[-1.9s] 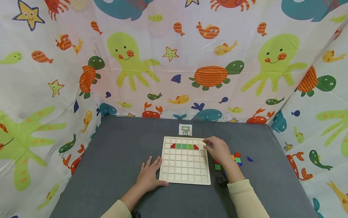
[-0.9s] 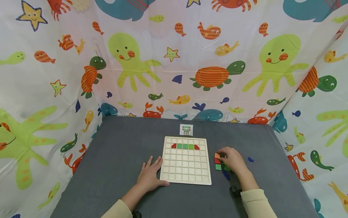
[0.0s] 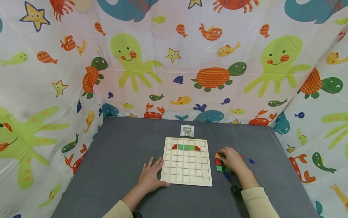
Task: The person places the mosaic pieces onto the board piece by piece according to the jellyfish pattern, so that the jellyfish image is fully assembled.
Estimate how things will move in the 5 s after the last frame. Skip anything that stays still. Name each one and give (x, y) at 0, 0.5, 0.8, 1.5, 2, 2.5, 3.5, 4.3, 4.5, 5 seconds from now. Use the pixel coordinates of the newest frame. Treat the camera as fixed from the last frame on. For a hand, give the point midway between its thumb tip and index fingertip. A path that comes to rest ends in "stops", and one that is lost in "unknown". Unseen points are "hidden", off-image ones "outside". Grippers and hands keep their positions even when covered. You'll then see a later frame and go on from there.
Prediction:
orange square tile: (218, 156) (214, 150) (207, 149) (198, 153) stops
red quarter-circle tile: (219, 162) (219, 162) (219, 162) (219, 162) (219, 162) (219, 162) (217, 161) (216, 160) (216, 160) (214, 156)
right hand: (218, 156) (215, 151) (208, 149) (199, 153) (198, 154) (210, 152) (217, 160) (215, 160) (215, 160) (212, 156)

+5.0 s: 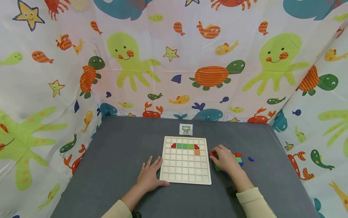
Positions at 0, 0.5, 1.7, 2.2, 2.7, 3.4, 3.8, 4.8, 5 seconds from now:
red quarter-circle tile: (213, 154) (201, 154) (197, 158) stops
green square tile: (217, 168) (217, 168) (217, 168) (217, 168) (218, 167) (215, 161) (209, 154) (193, 154) (191, 156)
right hand: (211, 155) (201, 154) (205, 155) (218, 157) (218, 167) (215, 161) (209, 154) (194, 155) (192, 157)

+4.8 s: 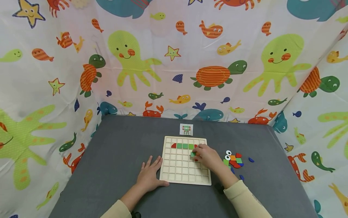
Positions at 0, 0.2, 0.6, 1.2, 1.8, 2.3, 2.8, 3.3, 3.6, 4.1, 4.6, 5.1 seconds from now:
green square tile: hidden (228, 168) (228, 168) (228, 168) (228, 168) (228, 168) (227, 169) (228, 168) (226, 165) (217, 157) (208, 155) (199, 154)
right hand: (194, 155) (193, 157) (192, 159) (193, 157) (214, 161) (227, 166) (228, 169) (228, 169) (227, 165) (219, 157) (210, 154) (200, 154)

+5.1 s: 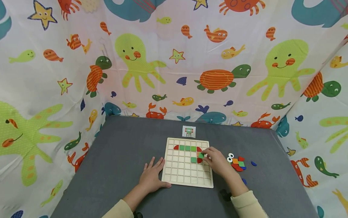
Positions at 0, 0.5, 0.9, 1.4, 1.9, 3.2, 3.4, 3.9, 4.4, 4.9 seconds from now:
green square tile: (201, 156) (194, 156) (189, 158) stops
right hand: (203, 156) (195, 157) (191, 158) (189, 160) (189, 159) (214, 160) (220, 160) (228, 165) (229, 165) (226, 162)

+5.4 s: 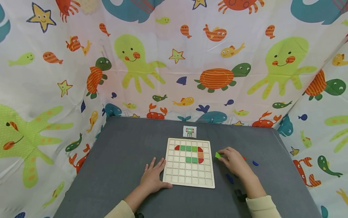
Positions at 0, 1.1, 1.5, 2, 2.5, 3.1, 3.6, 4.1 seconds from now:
light green square tile: (218, 156) (198, 155) (191, 155) (185, 158) stops
right hand: (219, 156) (198, 155) (191, 156) (186, 158) (184, 159) (183, 158) (198, 157) (217, 160)

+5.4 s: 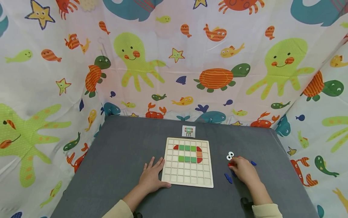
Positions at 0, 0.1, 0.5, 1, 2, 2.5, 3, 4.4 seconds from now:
red quarter-circle tile: (231, 165) (229, 165) (229, 164) (227, 164) (200, 154) (190, 153) (183, 154) (176, 158)
right hand: (229, 165) (228, 165) (227, 165) (227, 165) (200, 155) (190, 155) (183, 156) (180, 155)

